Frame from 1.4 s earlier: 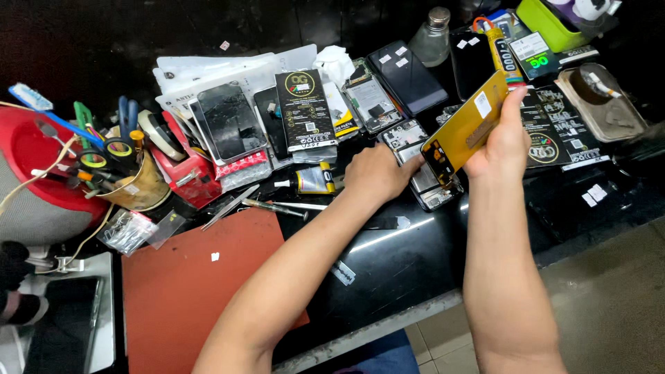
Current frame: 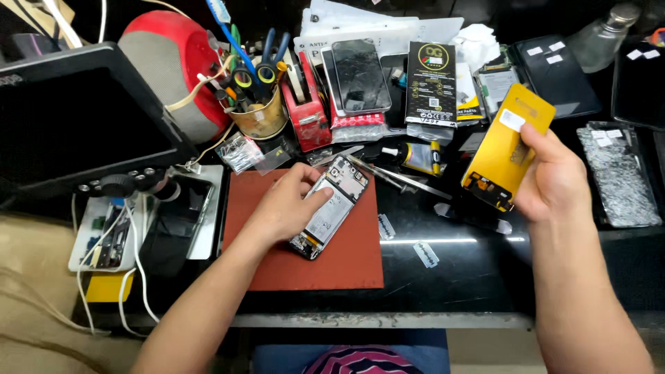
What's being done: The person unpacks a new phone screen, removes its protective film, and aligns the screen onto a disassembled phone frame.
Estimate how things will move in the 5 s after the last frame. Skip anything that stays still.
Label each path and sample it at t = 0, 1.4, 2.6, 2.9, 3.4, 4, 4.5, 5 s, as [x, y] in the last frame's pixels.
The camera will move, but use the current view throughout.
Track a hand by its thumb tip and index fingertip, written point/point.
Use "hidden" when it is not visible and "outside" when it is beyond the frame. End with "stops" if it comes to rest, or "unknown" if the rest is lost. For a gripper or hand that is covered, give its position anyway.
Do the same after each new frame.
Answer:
yellow-backed replacement phone screen: [508, 148] [423, 94] stops
disassembled phone frame: [329, 208] [324, 203] [314, 221] [306, 233] [281, 231] [297, 227] [303, 253] [287, 202]
white phone battery: [329, 216] [390, 184] [526, 196] [528, 226] stops
small white scrap: hidden hidden hidden hidden hidden [313, 247] [327, 274] [392, 285]
left hand: [330, 189]/[318, 189] [383, 192]/[375, 150] [309, 218]/[298, 172] [285, 215]/[291, 170] [248, 201]/[294, 178] [254, 200]/[313, 183] [280, 215]/[323, 206] [245, 195]/[282, 176]
right hand: [526, 127]/[520, 114] [401, 177]/[392, 163] [508, 173]/[511, 164] [311, 308]/[311, 296] [299, 282]/[356, 254] [321, 250]/[317, 243] [332, 276]/[329, 276] [401, 292]/[397, 289]

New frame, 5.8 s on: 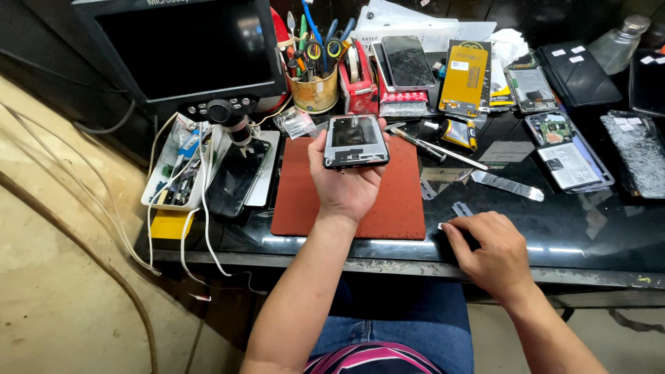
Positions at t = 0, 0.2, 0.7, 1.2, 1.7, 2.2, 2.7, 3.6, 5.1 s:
disassembled phone frame: [355, 141] [354, 140] [353, 140] [353, 139] [357, 144] [359, 145] [358, 145] [358, 146] [369, 169]
left hand: [324, 130]/[358, 117] [324, 131]/[356, 118] [323, 132]/[355, 120] [324, 132]/[354, 122] [326, 136]/[358, 122] [328, 137]/[360, 124] [328, 137]/[360, 124] [329, 138]/[365, 124] [346, 140]/[367, 138]
right hand: [447, 223]/[448, 224] [448, 222]/[450, 222] [445, 223]/[448, 222] [445, 222]/[448, 223] [445, 223]/[448, 223] [446, 223]/[447, 224] [445, 225]/[447, 224] [444, 226]/[449, 230] [389, 174]/[391, 176]

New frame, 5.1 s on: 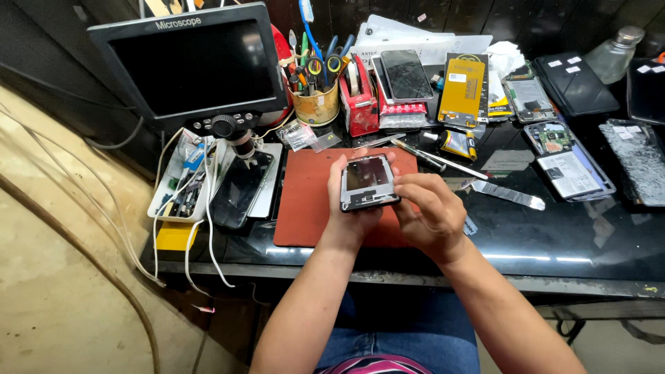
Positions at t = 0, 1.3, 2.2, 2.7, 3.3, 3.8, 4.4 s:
disassembled phone frame: [368, 181] [376, 182] [373, 180] [400, 157] [397, 158] [391, 174] [341, 304]
left hand: [346, 152]/[367, 150] [364, 166]/[364, 160] [365, 163]/[366, 153] [386, 136]/[385, 127] [387, 138]/[386, 128] [392, 148]/[400, 137] [296, 336]/[350, 270]
right hand: [386, 186]/[389, 188] [381, 189]/[386, 181] [378, 187]/[379, 183] [430, 167]/[413, 159] [425, 170]/[408, 160] [419, 183]/[426, 167] [373, 301]/[379, 291]

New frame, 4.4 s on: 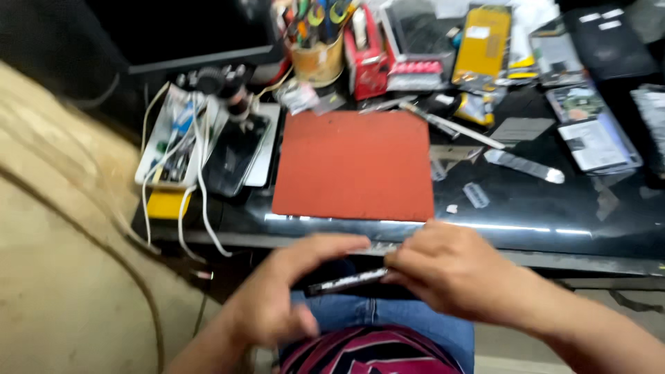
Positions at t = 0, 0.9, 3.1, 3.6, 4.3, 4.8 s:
disassembled phone frame: [351, 280] outside outside [335, 373] stops
left hand: [306, 322]/[362, 245] [333, 365]/[338, 365] [337, 371]/[345, 373] [328, 370]/[332, 347] [330, 373]/[336, 362] [324, 372]/[335, 366]
right hand: [385, 276]/[390, 265] [337, 365]/[359, 371] [329, 371]/outside [337, 360]/[347, 365] [334, 373]/outside [330, 368]/[356, 370]

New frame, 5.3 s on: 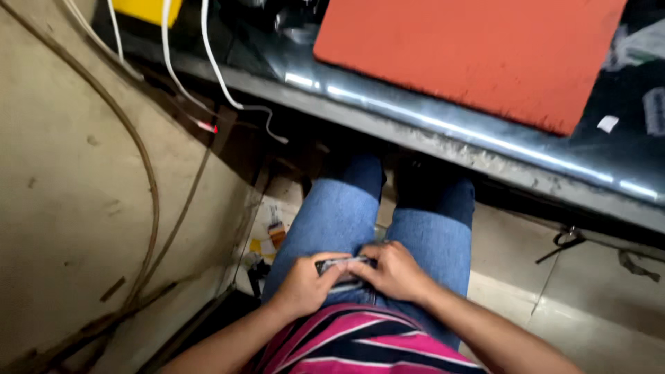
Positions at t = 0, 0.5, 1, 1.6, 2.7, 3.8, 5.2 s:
disassembled phone frame: [346, 271] [350, 274] [351, 276] [353, 277] [354, 279] [355, 279] [359, 285]
left hand: [342, 264]/[349, 257] [347, 266]/[353, 260] [346, 272]/[354, 266] [349, 273]/[356, 265] [351, 277]/[356, 268] [348, 277]/[354, 268] [358, 285]/[363, 271]
right hand: [345, 265]/[364, 272] [352, 265]/[361, 274] [351, 269]/[362, 275] [352, 270]/[366, 277] [354, 272]/[364, 278] [355, 271]/[371, 277] [367, 283]/[366, 273]

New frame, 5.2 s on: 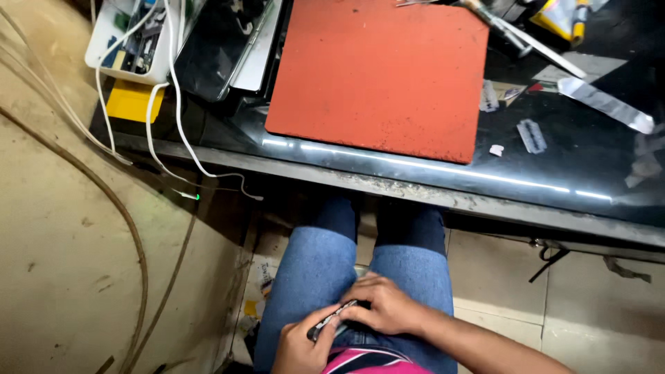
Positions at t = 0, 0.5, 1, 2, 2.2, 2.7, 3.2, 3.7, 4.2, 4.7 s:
disassembled phone frame: [335, 320] [406, 193] outside outside outside outside outside outside outside outside
left hand: [334, 321]/[338, 307] [430, 283]/[440, 242] outside outside outside outside outside outside outside outside
right hand: [339, 315]/[340, 307] [467, 165]/[442, 174] outside outside outside outside outside outside outside outside

